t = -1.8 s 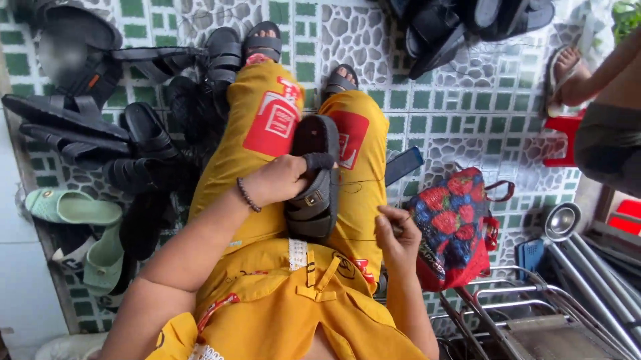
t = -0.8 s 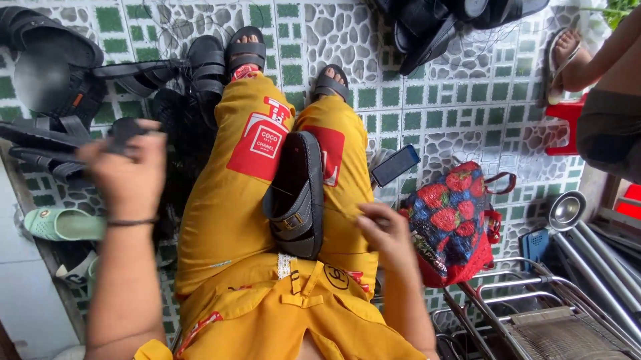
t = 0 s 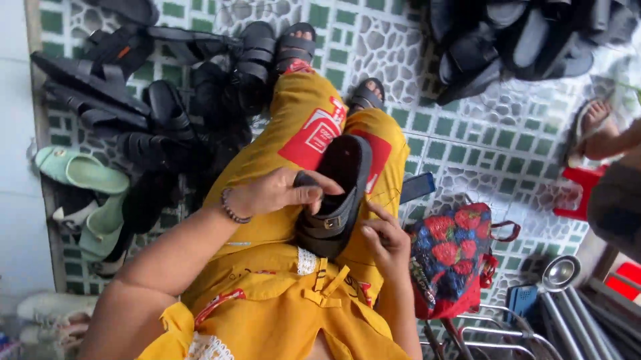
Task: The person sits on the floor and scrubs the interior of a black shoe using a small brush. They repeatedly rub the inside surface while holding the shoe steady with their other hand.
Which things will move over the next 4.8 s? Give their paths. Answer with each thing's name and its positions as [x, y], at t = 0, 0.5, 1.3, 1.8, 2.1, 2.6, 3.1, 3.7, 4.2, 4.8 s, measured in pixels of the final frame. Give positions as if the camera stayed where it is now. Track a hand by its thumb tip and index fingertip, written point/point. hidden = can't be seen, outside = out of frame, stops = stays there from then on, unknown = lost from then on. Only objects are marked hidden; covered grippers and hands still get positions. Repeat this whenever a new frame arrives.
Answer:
black sandal with gold buckle: [335, 196] [336, 188] [338, 207] [339, 202] [340, 200] [341, 205] [324, 180] [339, 194] [337, 196] [336, 201]
stitching awl: [381, 236] [358, 230] [370, 214] [373, 209] [388, 222] [387, 222] [369, 218] [368, 213] [401, 237] [384, 217]
thin black thread: [386, 195] [347, 175] hidden hidden hidden hidden hidden hidden [376, 209] [338, 183]
left hand: [327, 193]/[339, 190] [362, 136]/[363, 132] [354, 193]/[358, 172] [362, 196]/[359, 175] [366, 186]/[372, 163] [362, 188]/[364, 167] [318, 225]/[324, 215] [340, 190]/[332, 198] [348, 181]/[337, 174] [328, 170]/[331, 160]
right hand: [365, 223]/[362, 221] [368, 207]/[363, 215] [374, 226]/[368, 206] [378, 221]/[368, 205] [383, 236]/[379, 209] [375, 224]/[376, 217] [359, 218]/[365, 208] [369, 227]/[369, 209] [383, 232]/[400, 211] [373, 214]/[392, 200]

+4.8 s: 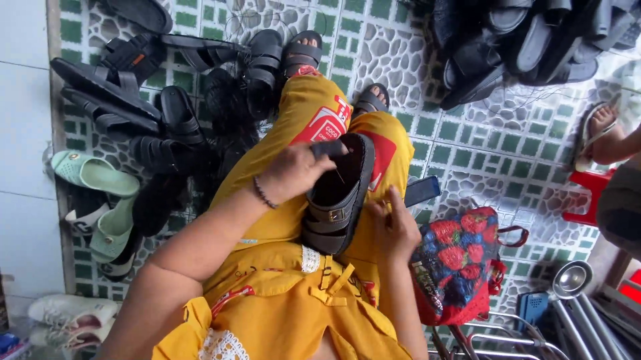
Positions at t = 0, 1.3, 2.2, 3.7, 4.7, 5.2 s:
black sandal with gold buckle: [339, 195] [343, 174] [343, 187] [332, 189] [339, 190] [341, 192]
stitching awl: [387, 210] hidden [365, 200] [365, 211] [400, 234] [374, 213]
thin black thread: [340, 178] [369, 164] hidden hidden [378, 207] [343, 181]
left hand: [330, 165]/[332, 155] [382, 127]/[381, 129] [347, 208]/[328, 200] [338, 203]/[344, 190] [354, 176]/[339, 175] [338, 168]/[316, 176]
right hand: [376, 208]/[394, 193] [383, 207]/[374, 216] [374, 217]/[365, 197] [359, 215]/[360, 200] [380, 229]/[398, 209] [369, 213]/[382, 200]

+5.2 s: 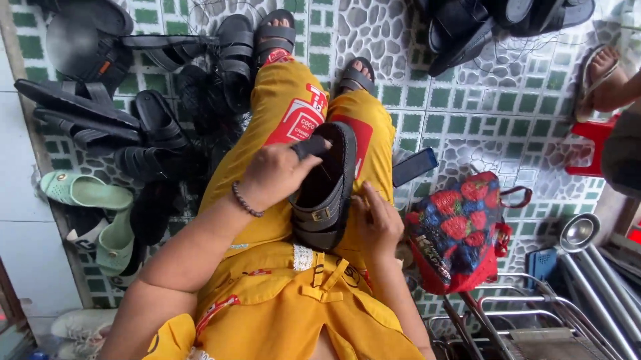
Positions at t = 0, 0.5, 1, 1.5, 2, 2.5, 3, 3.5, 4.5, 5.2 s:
black sandal with gold buckle: [324, 187] [319, 188] [320, 179] [322, 181] [321, 186] [321, 186] [317, 188] [285, 180] [321, 193] [317, 195]
stitching awl: [363, 203] [354, 210] [344, 217] [394, 208] [354, 194] [359, 191] [376, 201] [363, 205] hidden [406, 242]
thin black thread: [327, 174] [321, 178] [368, 213] [319, 166] hidden hidden hidden hidden hidden [369, 187]
left hand: [319, 162]/[298, 173] [243, 143]/[241, 114] [326, 163]/[338, 166] [287, 103]/[293, 107] [335, 179]/[326, 159] [347, 178]/[346, 154] [353, 169]/[350, 151] [291, 226]/[300, 200] [327, 138]/[327, 138] [330, 178]/[314, 178]
right hand: [358, 203]/[369, 189] [506, 232]/[511, 229] [357, 214]/[349, 219] [410, 188]/[394, 191] [359, 208]/[353, 188] [364, 207]/[356, 188] [364, 205]/[362, 191] [356, 202]/[354, 191] unknown

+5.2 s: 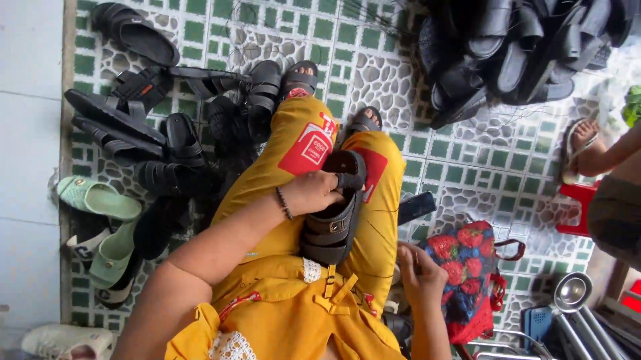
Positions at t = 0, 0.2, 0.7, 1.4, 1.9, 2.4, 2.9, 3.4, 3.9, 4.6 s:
black sandal with gold buckle: [335, 208] [338, 207] [335, 204] [336, 195] [324, 197] [331, 203] [346, 200] [343, 201] [341, 202] [339, 206]
stitching awl: [413, 262] [395, 224] hidden hidden hidden hidden hidden [366, 209] [360, 211] [366, 221]
thin black thread: [379, 210] [353, 195] [335, 195] [330, 193] [336, 190] [343, 187] [349, 183] [334, 178] [334, 178] [341, 184]
left hand: [345, 197]/[330, 195] [344, 183]/[328, 186] [272, 157]/[272, 149] [345, 233]/[331, 232] [337, 206]/[322, 198] [371, 158]/[373, 159] [339, 113]/[333, 118] [352, 222]/[340, 210] [350, 218]/[331, 218] [344, 205]/[332, 200]
right hand: [396, 250]/[395, 242] [378, 220]/[398, 204] [579, 295]/[582, 302] [395, 212]/[384, 221] [399, 212]/[388, 218] [385, 230]/[379, 242] [439, 217]/[424, 215] [375, 226]/[365, 207] [360, 214]/[360, 210] [360, 222]/[360, 210]

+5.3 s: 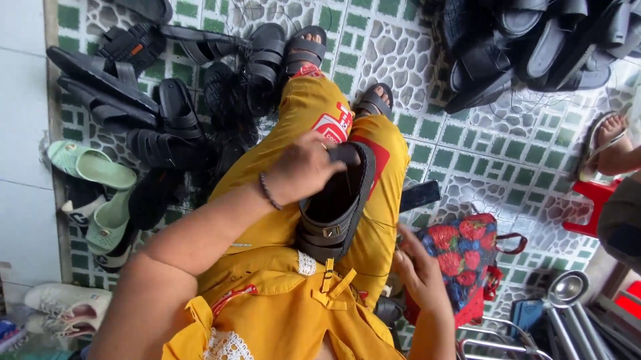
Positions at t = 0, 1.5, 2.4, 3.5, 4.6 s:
stitching awl: [403, 250] [374, 224] hidden [394, 222] [368, 219]
thin black thread: [349, 184] [368, 203] [330, 182] hidden hidden
left hand: [343, 171]/[340, 160] [332, 197]/[336, 205] [330, 127]/[330, 112] [373, 182]/[363, 171] [333, 199]/[335, 200]
right hand: [401, 250]/[408, 220] [366, 225]/[365, 220] [381, 227]/[375, 210] [383, 228]/[383, 209] [355, 219]/[362, 203]

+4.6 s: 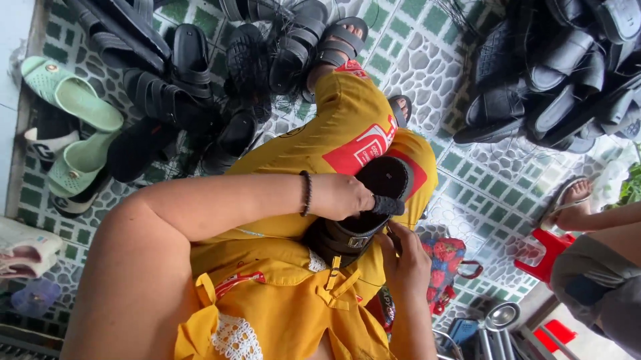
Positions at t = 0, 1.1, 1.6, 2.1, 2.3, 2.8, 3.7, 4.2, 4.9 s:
black sandal with gold buckle: [363, 210] [365, 215] [370, 218] [372, 214] [372, 214] [367, 211] [380, 196] [381, 192] [377, 209]
stitching awl: [394, 240] [431, 292] [414, 245] [454, 329] outside [394, 243] [396, 248] [390, 243] hidden
thin black thread: hidden [400, 230] [399, 233] [367, 192] [376, 192] [374, 191] [371, 188] [369, 183] [413, 239]
left hand: [357, 210]/[358, 211] [379, 211]/[366, 201] [374, 207]/[366, 187] [308, 70]/[285, 67] [318, 99]/[301, 84] [353, 228]/[367, 207] [376, 241]/[365, 239] [372, 237]/[360, 231] [424, 193]/[435, 194]
right hand: [380, 237]/[390, 224] [418, 275]/[428, 267] [398, 229]/[427, 221] [484, 314]/[482, 315] [526, 347]/[512, 339] [386, 237]/[397, 226] [422, 228]/[411, 237] [420, 229]/[408, 234] [399, 241]/[393, 257]

